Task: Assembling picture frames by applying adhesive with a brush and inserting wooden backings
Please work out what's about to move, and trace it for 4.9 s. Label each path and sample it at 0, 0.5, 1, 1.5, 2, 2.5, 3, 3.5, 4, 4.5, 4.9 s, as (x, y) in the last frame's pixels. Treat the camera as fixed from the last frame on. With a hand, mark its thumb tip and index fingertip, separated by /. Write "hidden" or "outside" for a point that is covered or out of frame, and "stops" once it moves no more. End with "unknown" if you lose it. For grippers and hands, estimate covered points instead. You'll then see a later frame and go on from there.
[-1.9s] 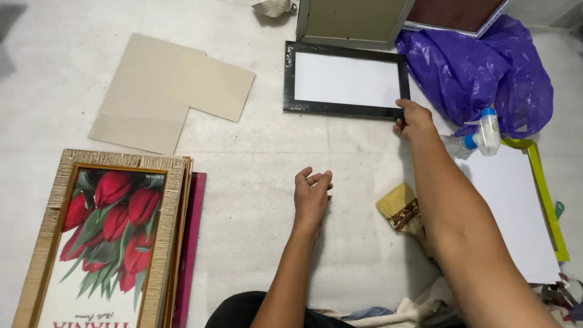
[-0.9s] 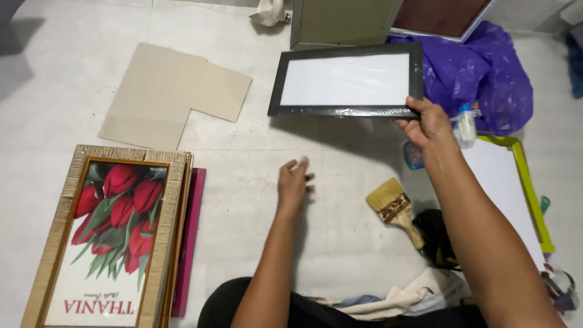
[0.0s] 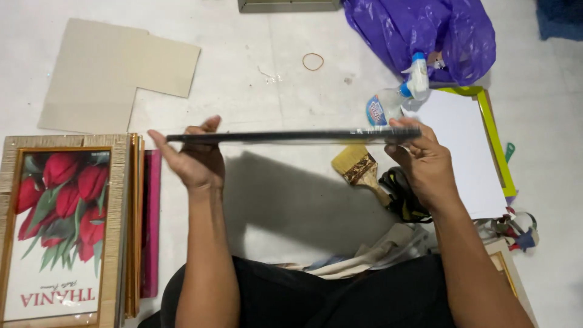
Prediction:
black picture frame: (293, 137) (298, 147) (297, 142) (286, 143) (263, 170) (264, 171) (280, 170) (282, 167) (279, 167) (271, 171) (283, 173)
wide paintbrush with wooden handle: (363, 172) (363, 172) (363, 172) (363, 172) (363, 172) (356, 156) (363, 110) (326, 140) (333, 156) (344, 178) (281, 214)
left hand: (149, 136)/(198, 137) (132, 136)/(168, 121) (108, 149)/(183, 94) (204, 115)/(202, 124) (205, 125)/(196, 140) (200, 132)/(194, 145) (214, 132)/(211, 143) (214, 131)/(212, 145) (216, 141)/(208, 149) (224, 185)/(184, 143) (232, 183)/(175, 156)
right hand: (385, 146)/(392, 125) (393, 149)/(394, 120) (395, 142)/(386, 114) (372, 126)/(366, 144) (332, 170)/(337, 179) (360, 172)/(371, 167) (368, 142)/(370, 106) (350, 160)/(337, 122) (330, 177)/(330, 147) (343, 164)/(349, 169) (285, 205)/(278, 197)

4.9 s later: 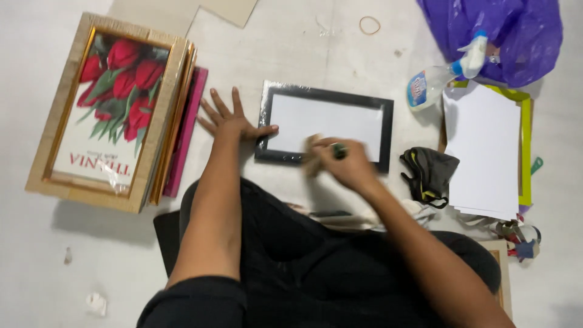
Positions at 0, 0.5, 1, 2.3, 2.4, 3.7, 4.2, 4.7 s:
wide paintbrush with wooden handle: (321, 154) (397, 152) (384, 143) (370, 82) (371, 86) (313, 119) (264, 112) (259, 125)
left hand: (276, 128)/(232, 90) (277, 127)/(237, 91) (278, 127)/(236, 89) (370, 82)/(374, 72) (381, 105)/(376, 104) (324, 127)/(309, 128) (277, 118)/(264, 121) (260, 137)/(253, 133)
right hand: (322, 154)/(316, 148) (398, 149)/(396, 141) (385, 134)/(385, 129) (396, 99)/(401, 108) (401, 95)/(405, 104) (400, 98)/(399, 105) (394, 102)/(395, 105) (390, 109)/(390, 108)

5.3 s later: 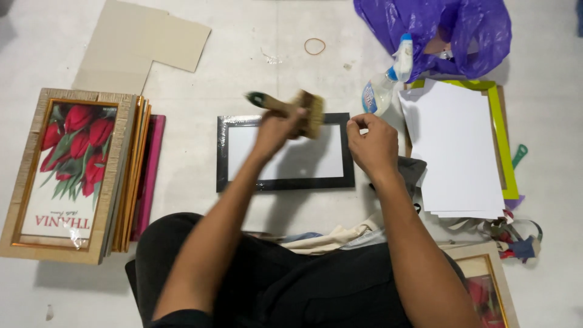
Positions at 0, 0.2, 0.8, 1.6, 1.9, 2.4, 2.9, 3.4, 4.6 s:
wide paintbrush with wooden handle: (291, 110) (321, 118) (257, 116) (214, 168) (219, 118) (326, 174) (300, 131) (230, 119) (300, 122)
left hand: (311, 112)/(298, 118) (340, 118)/(329, 131) (274, 116)/(268, 128) (213, 179)/(212, 176) (215, 128)/(217, 126) (325, 184)/(317, 182) (308, 135)/(297, 139) (244, 118)/(233, 122) (312, 122)/(298, 130)
right hand: (351, 124)/(352, 124) (354, 125)/(353, 124) (350, 121)/(349, 120) (348, 128)/(348, 126) (344, 132)/(346, 130) (357, 120)/(355, 121) (360, 113)/(356, 114) (354, 113)/(349, 115) (351, 115)/(346, 116)

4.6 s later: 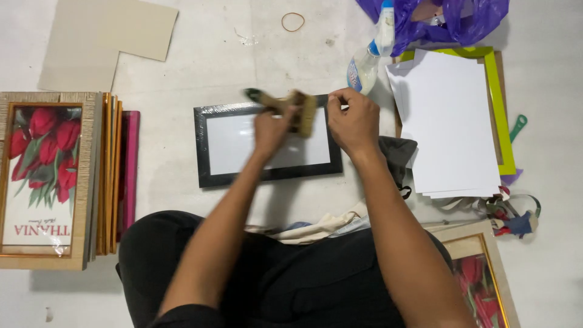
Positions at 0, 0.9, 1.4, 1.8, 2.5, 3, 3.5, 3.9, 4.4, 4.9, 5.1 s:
black picture frame: (268, 140) (268, 140) (268, 140) (268, 140) (268, 140) (285, 138) (280, 135) (275, 129) (263, 117) (277, 130) (279, 143)
wide paintbrush with wooden handle: (287, 109) (246, 153) (246, 83) (279, 64) (278, 71) stops
left hand: (298, 109)/(286, 118) (256, 159)/(243, 163) (235, 88)/(244, 74) (280, 61)/(280, 48) (178, 129)/(169, 129) (217, 131)/(221, 141) (205, 112)/(214, 123) (188, 103)/(205, 118) (145, 100)/(193, 111) (194, 129)/(198, 132) (197, 137)/(201, 138)
right hand: (334, 100)/(330, 101) (342, 99)/(337, 101) (336, 104)/(335, 106) (322, 126)/(324, 120) (333, 132)/(339, 126) (353, 128)/(360, 123) (349, 126)/(358, 125) (351, 114)/(357, 118) (379, 83)/(351, 100) (359, 118)/(357, 129) (367, 130)/(366, 135)

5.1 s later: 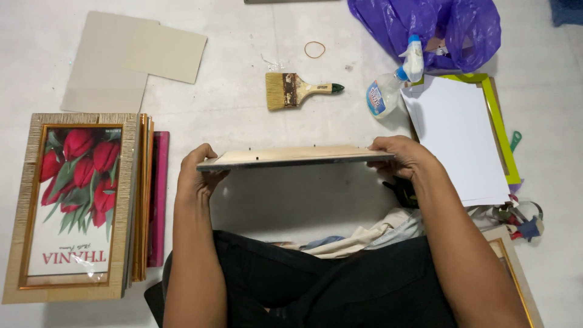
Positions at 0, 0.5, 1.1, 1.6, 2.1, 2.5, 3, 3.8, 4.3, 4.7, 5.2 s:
left hand: (213, 156)/(214, 156) (214, 156)/(206, 135) (229, 160)/(223, 143) (239, 165)/(221, 159) stops
right hand: (376, 148)/(374, 152) (358, 157)/(357, 145) (359, 161)/(357, 151) (361, 157)/(360, 149) (363, 156)/(349, 145) (358, 155)/(347, 148) (352, 156)/(348, 150) (358, 154)/(358, 146) (349, 150)/(360, 151) stops

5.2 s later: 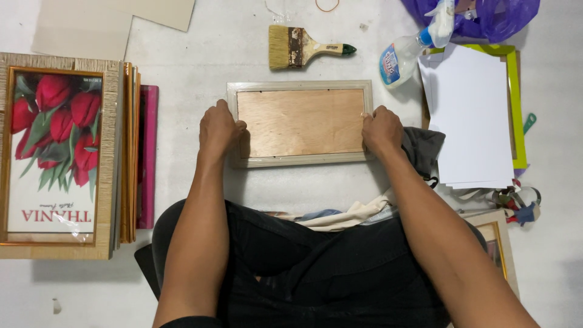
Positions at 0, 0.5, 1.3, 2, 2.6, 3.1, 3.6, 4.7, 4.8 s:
left hand: (241, 124)/(227, 116) (245, 122)/(226, 117) (239, 112)/(236, 122) (241, 111)/(239, 120) (242, 111)/(240, 120) (241, 111)/(239, 116) (243, 111)/(240, 116) (245, 121)/(228, 116) (245, 122)/(228, 117)
right hand: (368, 118)/(374, 121) (385, 115)/(380, 116) (374, 120)/(372, 122) (369, 127)/(368, 125) (367, 126)/(369, 127) (369, 130)/(366, 126) (371, 125)/(371, 123) (364, 119)/(367, 117) (364, 119)/(367, 117)

